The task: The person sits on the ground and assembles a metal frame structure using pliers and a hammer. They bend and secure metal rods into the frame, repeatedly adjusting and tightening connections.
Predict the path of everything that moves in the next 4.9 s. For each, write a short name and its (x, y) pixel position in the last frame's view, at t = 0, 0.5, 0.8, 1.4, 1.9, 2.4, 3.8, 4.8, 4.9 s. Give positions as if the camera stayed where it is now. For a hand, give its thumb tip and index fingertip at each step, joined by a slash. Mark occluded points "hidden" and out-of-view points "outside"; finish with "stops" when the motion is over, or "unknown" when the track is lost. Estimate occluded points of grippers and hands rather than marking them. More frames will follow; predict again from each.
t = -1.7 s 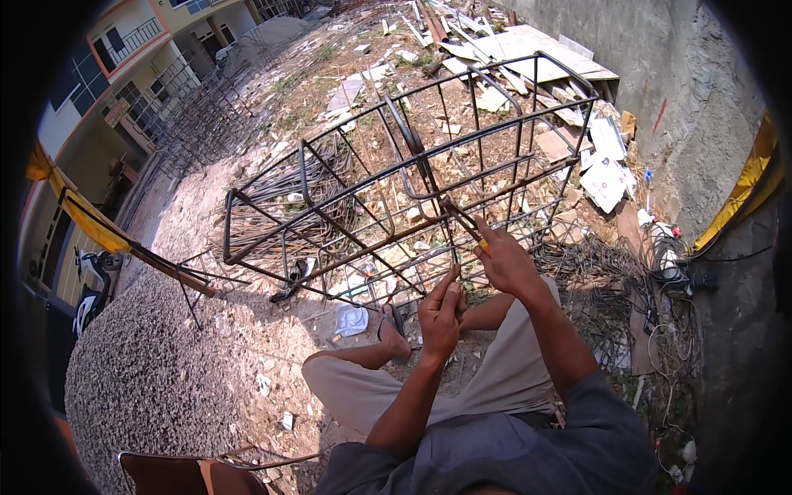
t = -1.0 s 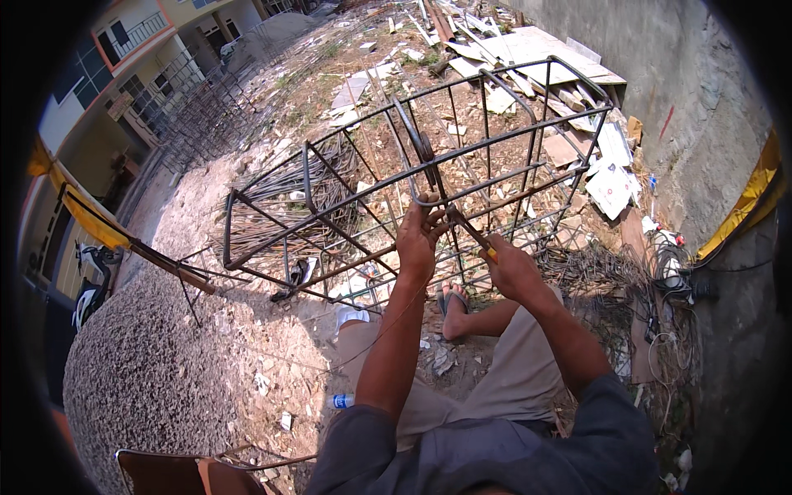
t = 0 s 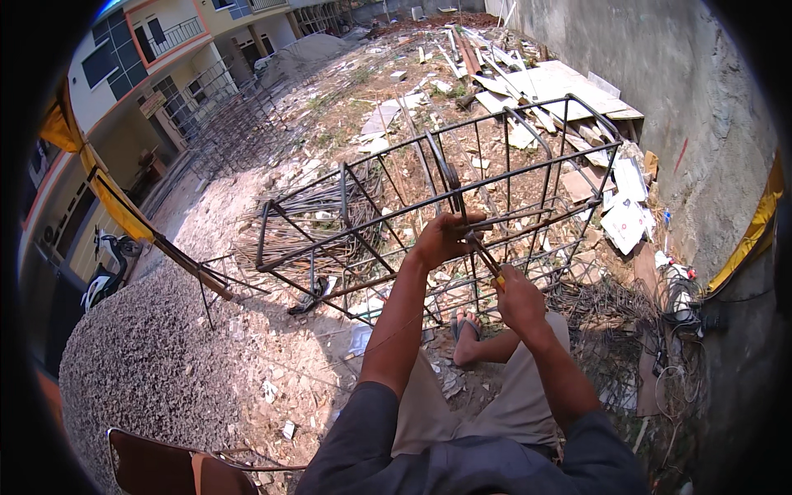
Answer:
pliers with orange and yellow handles: (489, 262) (488, 263) (487, 267) (487, 270) (487, 276) (489, 281) (501, 267) (484, 274) (488, 280)
thin tie wire: (467, 234) (470, 236) (472, 235) (468, 233) (473, 235) (468, 235) (472, 236) (469, 250) (473, 250)
left hand: (457, 216)/(481, 216) (464, 216)/(484, 209) (461, 214)/(481, 208) (460, 214)/(478, 208) (462, 217)/(479, 207) (458, 215)/(476, 205) (462, 218)/(483, 212) (477, 252)/(479, 244) (483, 251)/(485, 246)
right hand: (497, 284)/(506, 276) (493, 285)/(505, 280) (483, 287)/(491, 294) (487, 308)/(499, 290) (494, 295)/(482, 305) (484, 320)/(490, 306) (505, 303)/(514, 285) (500, 280)/(490, 312) (503, 279)/(487, 311)

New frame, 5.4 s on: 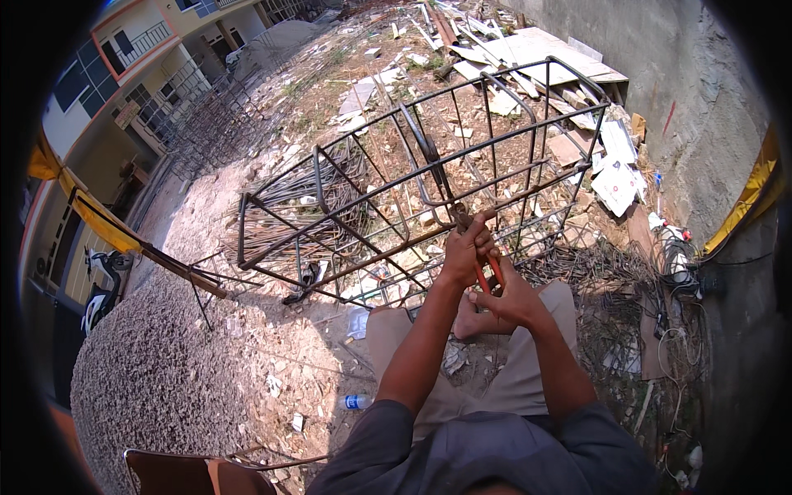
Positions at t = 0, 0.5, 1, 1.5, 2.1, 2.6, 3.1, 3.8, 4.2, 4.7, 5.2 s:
pliers with orange and yellow handles: (480, 256) (483, 249) (485, 254) (471, 269) (492, 291) (542, 314) (542, 384) (526, 396) stops
thin tie wire: (465, 223) (468, 222) (462, 215) (452, 226) (470, 272) (446, 280) (472, 258) (483, 255) (464, 254) (446, 261) (452, 267)
left hand: (479, 214)/(493, 214) (480, 212)/(491, 214) (475, 200)/(476, 221) (461, 214)/(466, 234) (475, 270)/(482, 272) (446, 274)/(452, 270) (469, 250)/(475, 241) (479, 235)/(483, 236) (449, 237)/(449, 236) (435, 246)/(441, 243) (434, 255)/(441, 253)
right hand: (480, 287)/(491, 263) (480, 291)/(491, 263) (478, 279)/(495, 273) (466, 294)/(470, 281) (483, 324)/(487, 311) (534, 338)/(549, 310) (542, 407)/(552, 383) (494, 277)/(488, 270) (479, 266)/(471, 257) (461, 275)/(453, 268) (465, 271)/(460, 264)

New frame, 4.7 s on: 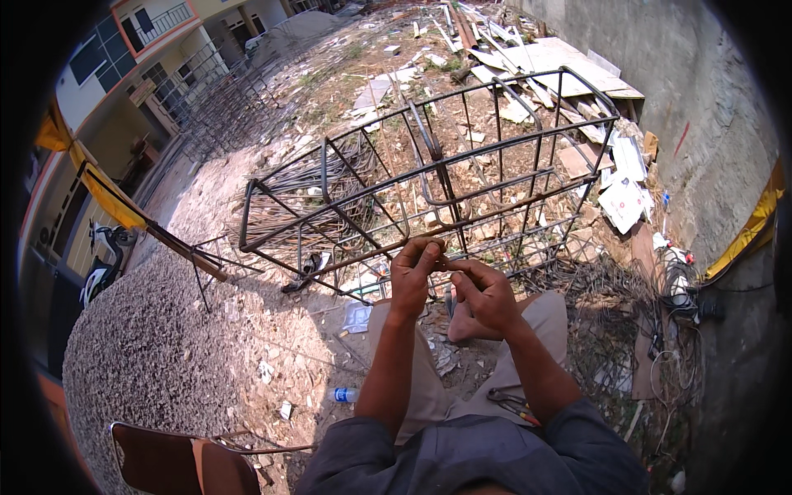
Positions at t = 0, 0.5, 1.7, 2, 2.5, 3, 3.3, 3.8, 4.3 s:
thin tie wire: (443, 262) (448, 269) (456, 271) (456, 270) (460, 277) (453, 272) (455, 269) (455, 267) (451, 263)
left hand: (433, 247)/(439, 244) (432, 256)/(439, 255) (447, 270)/(447, 259) (448, 269)/(442, 259) (452, 273)/(452, 262) (445, 264)/(443, 256) (443, 262)/(443, 253) (440, 258)/(442, 252) (434, 251)/(440, 250)
right hand: (456, 277)/(449, 270) (461, 274)/(456, 267) (468, 273)/(461, 274) (466, 275)/(459, 276) (471, 278)/(464, 282) (460, 277)/(456, 282) (466, 275)/(459, 278) (466, 272)/(460, 273) (463, 271)/(460, 268)

